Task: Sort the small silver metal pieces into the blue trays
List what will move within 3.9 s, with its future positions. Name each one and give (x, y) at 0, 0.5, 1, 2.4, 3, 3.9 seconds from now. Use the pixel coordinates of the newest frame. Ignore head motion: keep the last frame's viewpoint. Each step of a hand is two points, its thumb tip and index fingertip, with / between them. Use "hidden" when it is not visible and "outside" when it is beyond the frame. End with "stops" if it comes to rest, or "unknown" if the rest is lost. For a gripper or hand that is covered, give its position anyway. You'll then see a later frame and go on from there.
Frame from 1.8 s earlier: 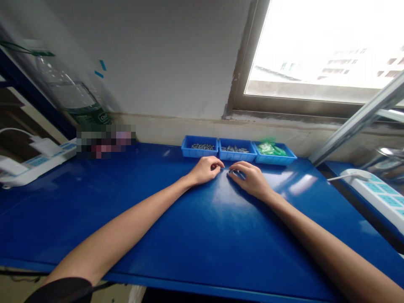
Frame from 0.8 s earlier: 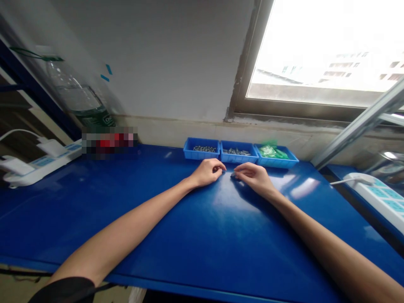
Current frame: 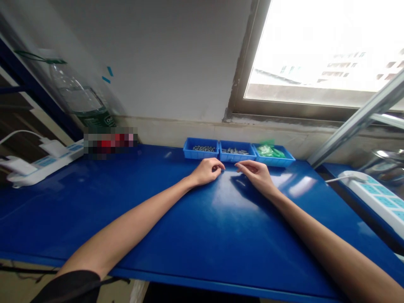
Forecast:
left hand: (219, 170)/(225, 171) (220, 170)/(226, 172) (220, 171)/(226, 171) (221, 171)/(229, 169) (222, 172)/(233, 157) (220, 171)/(229, 165)
right hand: (237, 166)/(236, 167) (234, 171)/(233, 172) (237, 175)/(234, 175) (236, 174)/(232, 174) (250, 165)/(248, 155) (247, 169)/(248, 171)

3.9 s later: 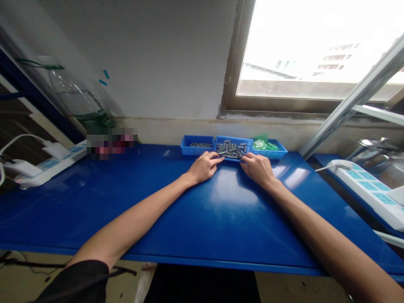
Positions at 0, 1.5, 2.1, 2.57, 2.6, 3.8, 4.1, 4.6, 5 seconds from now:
bunch of silver metal cylinders: (232, 150) (242, 164) stops
left hand: (216, 165)/(225, 159) (232, 164)/(234, 166) (235, 169)/(239, 168) (236, 171)/(241, 169) (236, 171)/(241, 169) (230, 159)/(233, 155) (228, 158)/(231, 153) (224, 160)/(219, 162) (225, 161)/(224, 162)
right hand: (241, 162)/(242, 164) (244, 153)/(245, 142) (246, 154)/(250, 148) (250, 157)/(252, 154) (251, 157)/(252, 154) (245, 156)/(243, 140) (243, 156)/(240, 147) (247, 155)/(248, 157) (237, 163)/(239, 164)

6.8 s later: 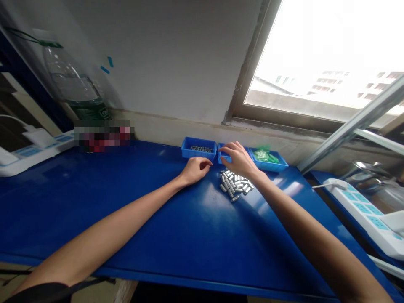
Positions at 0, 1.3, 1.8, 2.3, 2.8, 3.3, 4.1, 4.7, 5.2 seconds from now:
blue plastic tray: (199, 149) (195, 148) (203, 153) (216, 157) (224, 156) (212, 153) (195, 140) (217, 143) (225, 144)
left hand: (209, 166)/(213, 165) (209, 158)/(208, 153) (214, 167)/(209, 159) (223, 177)/(217, 154) (226, 176)/(223, 147) (217, 168)/(211, 148) (201, 147)/(198, 145) (221, 164)/(217, 151) (221, 165)/(219, 142)
right hand: (222, 158)/(217, 152) (223, 174)/(219, 163) (225, 178)/(221, 172) (225, 177)/(221, 166) (224, 177)/(220, 174) (223, 177)/(220, 168) (208, 158)/(207, 158) (216, 172)/(214, 169) (216, 169)/(215, 164)

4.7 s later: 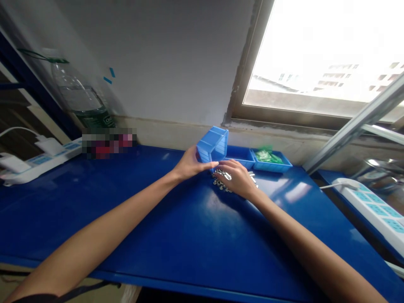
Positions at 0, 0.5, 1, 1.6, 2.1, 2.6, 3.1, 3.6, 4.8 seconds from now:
blue plastic tray: (213, 146) (220, 146) (194, 147) (205, 151) stops
blue plastic tray: (271, 162) (271, 162) (271, 162) (271, 162) (271, 162) (271, 162) (261, 155) (228, 156) (227, 155)
bunch of green plastic packets: (267, 156) (267, 156) (267, 156) (267, 156) (267, 156) (270, 156) (264, 148) (237, 151) (240, 179)
left hand: (219, 166)/(216, 153) (219, 167)/(217, 144) (194, 145)/(197, 153) (205, 152)/(205, 152) (228, 177)/(234, 169) (254, 176)/(255, 168) (262, 173)/(240, 144) (228, 155)/(213, 137) (247, 162)/(236, 130)
right hand: (216, 174)/(214, 171) (215, 171)/(215, 166) (206, 156)/(207, 155) (218, 154)/(214, 151) (258, 167)/(253, 165) (274, 170)/(274, 165) (272, 164)/(271, 160) (261, 165)/(256, 153) (242, 177)/(243, 161)

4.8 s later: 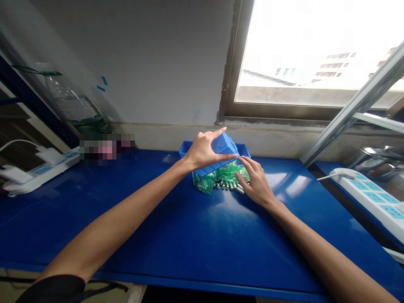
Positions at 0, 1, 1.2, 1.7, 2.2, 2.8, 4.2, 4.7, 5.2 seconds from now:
blue plastic tray: (218, 153) (259, 145) (269, 152) stops
small green plastic packet: hidden hidden hidden hidden hidden (225, 165) (241, 152) (244, 157) (247, 159)
left hand: (238, 158)/(227, 128) (247, 163)/(246, 135) (239, 167)/(238, 159) (236, 168)/(235, 159) (225, 164)/(225, 163) (215, 169)/(215, 170) (235, 155)/(241, 150) (237, 155)/(242, 152) (230, 156)/(232, 141)
right hand: (237, 174)/(237, 158) (261, 158)/(264, 155) (263, 159)/(268, 158) (255, 165)/(260, 156) (250, 168)/(248, 161) (243, 176)/(241, 178) (250, 165)/(247, 159) (257, 162)/(251, 161) (262, 157)/(259, 158)

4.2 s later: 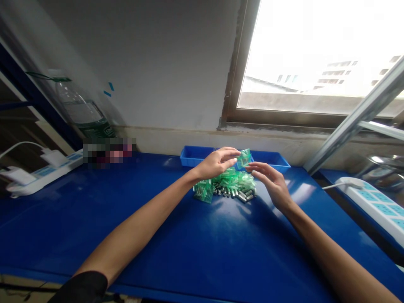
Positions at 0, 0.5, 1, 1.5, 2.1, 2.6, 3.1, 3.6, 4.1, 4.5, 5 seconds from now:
small green plastic packet: (244, 158) (247, 163) (250, 166) (253, 162) (262, 161) (262, 161) (262, 161) (262, 161) (262, 161) hidden hidden
small green plastic packet: hidden hidden hidden hidden hidden (231, 174) (228, 173) (235, 157) (245, 164) (259, 158) (262, 159)
left hand: (238, 162)/(244, 156) (240, 162)/(245, 159) (232, 162)/(234, 147) (225, 176)/(228, 166) (225, 179)/(229, 168) (227, 175)/(231, 170) (224, 171)/(230, 166) (231, 158)/(231, 151) (242, 164)/(239, 158) (234, 167)/(232, 163) (216, 180)/(229, 167)
right hand: (253, 172)/(249, 166) (260, 169)/(254, 167) (265, 164)/(262, 165) (267, 162)/(266, 154) (256, 165)/(260, 156) (249, 175)/(245, 170) (249, 177)/(244, 173) (247, 180)/(242, 170) (253, 174)/(247, 175) (264, 166)/(260, 160) (262, 169)/(259, 165)

